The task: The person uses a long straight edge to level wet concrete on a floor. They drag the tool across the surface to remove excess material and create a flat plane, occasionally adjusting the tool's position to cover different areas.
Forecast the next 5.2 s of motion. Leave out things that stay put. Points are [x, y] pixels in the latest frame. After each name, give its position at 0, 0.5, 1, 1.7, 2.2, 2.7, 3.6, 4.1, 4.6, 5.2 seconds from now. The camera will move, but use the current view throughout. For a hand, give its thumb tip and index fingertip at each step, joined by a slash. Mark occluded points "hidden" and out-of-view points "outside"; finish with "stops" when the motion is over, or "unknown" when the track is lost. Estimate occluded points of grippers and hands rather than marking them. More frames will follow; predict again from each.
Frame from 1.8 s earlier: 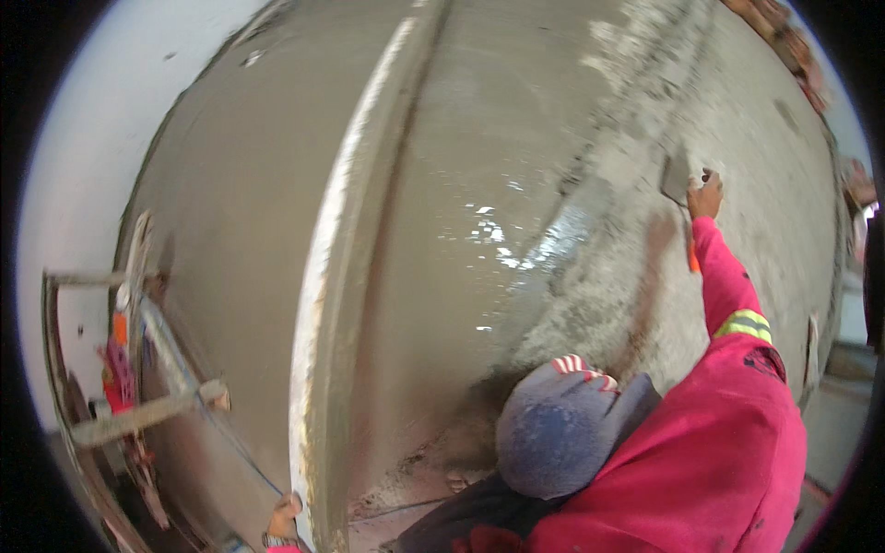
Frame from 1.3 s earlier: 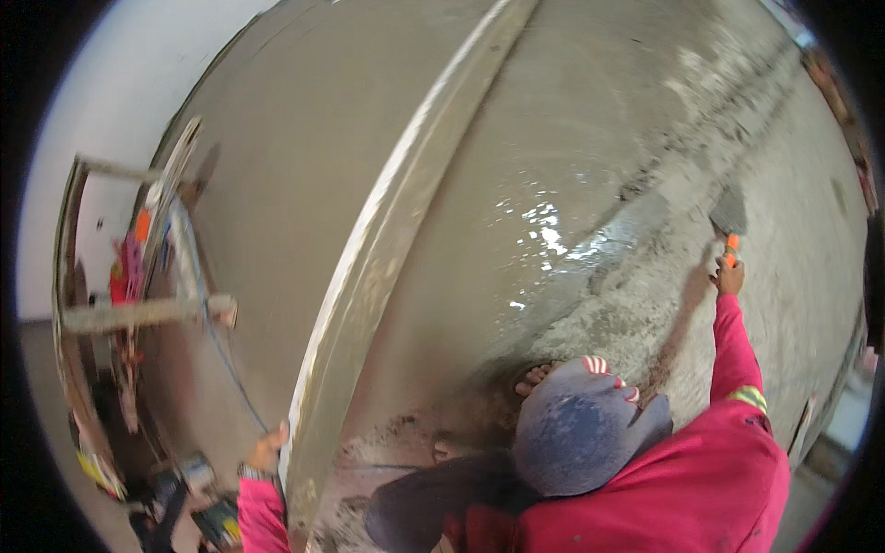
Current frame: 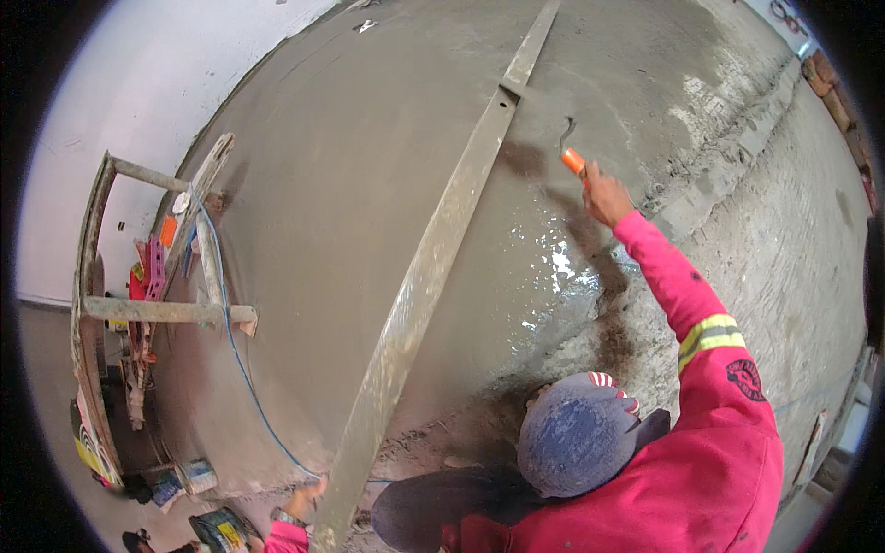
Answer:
long aluminum straight edge: [442, 235] [444, 233] [446, 227] [427, 262] [369, 343] [345, 344] [300, 357] [262, 318] [251, 307] [261, 333]
trowel with orange handle: [559, 127] [573, 68] [559, 76] [736, 279] [712, 304] stops
left hand: [325, 486]/[333, 485] [322, 488]/[337, 493] [325, 477]/[342, 483] [308, 471]/[310, 484] [314, 484]/[291, 483] [368, 537]/[331, 519] [411, 498]/[394, 502] [355, 443]/[331, 446] [330, 414]/[303, 421] [301, 455]/[288, 459]
right hand: [585, 189]/[588, 166] [577, 122]/[583, 112] [587, 131]/[592, 118] [723, 276]/[738, 277] [445, 232]/[392, 211] [389, 245]/[346, 240] [286, 305]/[273, 314] [281, 299]/[250, 292] [359, 281]/[325, 255] [372, 358]/[366, 354]

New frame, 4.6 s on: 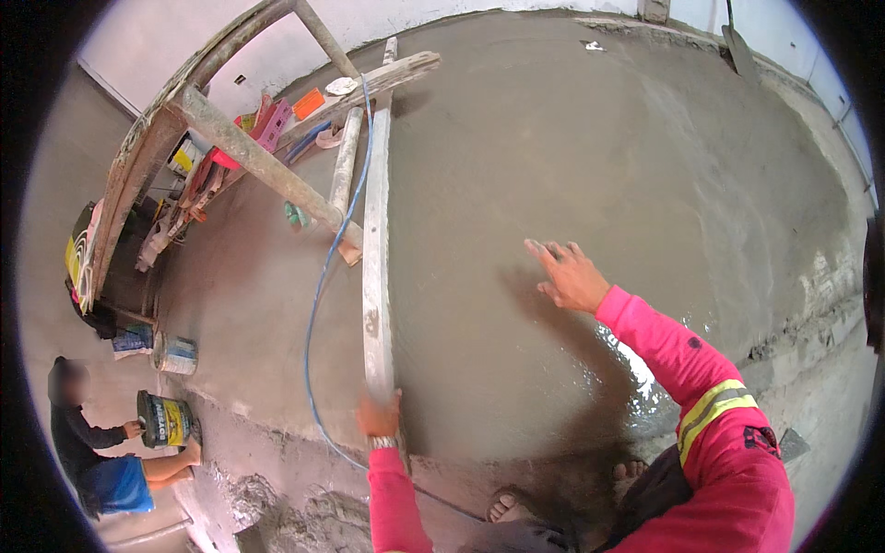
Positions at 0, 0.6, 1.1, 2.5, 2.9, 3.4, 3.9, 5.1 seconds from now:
long aluminum straight edge: [378, 235] [374, 269] [365, 274] [376, 286] [379, 289] [380, 289] [359, 297] [358, 297]
left hand: [401, 395]/[362, 385] [344, 421]/[319, 415] [378, 448]/[343, 434] [395, 447]/[350, 417] [399, 445]/[349, 415] [404, 428]/[350, 418] [373, 434]/[341, 428] [385, 433]/[345, 425]
right hand: [542, 287]/[531, 241] [508, 369]/[502, 361] [533, 332]/[532, 326] [542, 317]/[540, 307] [545, 316]/[543, 304] [553, 309]/[553, 301] [572, 301]/[574, 296] [554, 316]/[559, 309]

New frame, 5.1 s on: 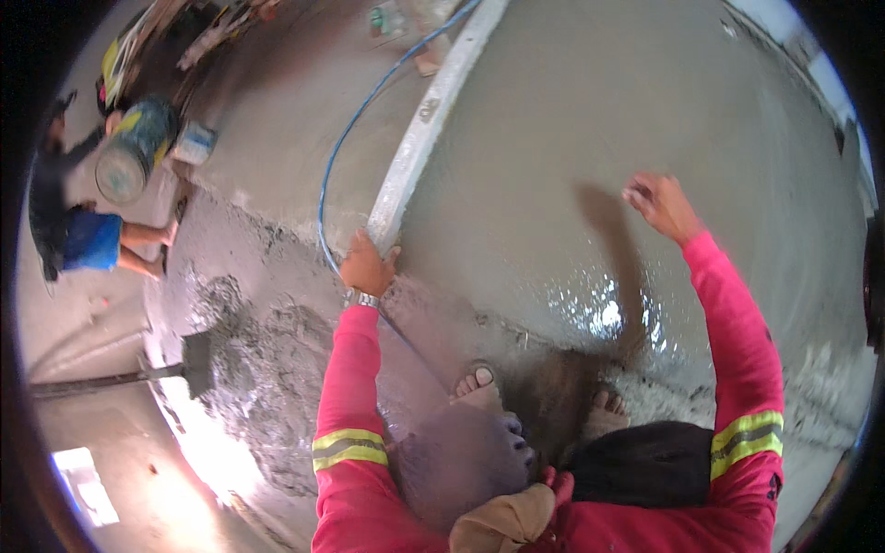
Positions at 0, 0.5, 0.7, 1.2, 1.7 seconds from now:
long aluminum straight edge: [434, 102] [438, 106] [438, 105] [447, 106] [458, 94]
left hand: [395, 251]/[357, 229] [412, 255]/[381, 232] [413, 250]/[387, 226] [417, 257]/[401, 233] [421, 250]/[399, 221]
right hand: [629, 195]/[635, 193] [617, 289]/[619, 275] [626, 306]/[629, 292] [674, 283]/[677, 285] unknown

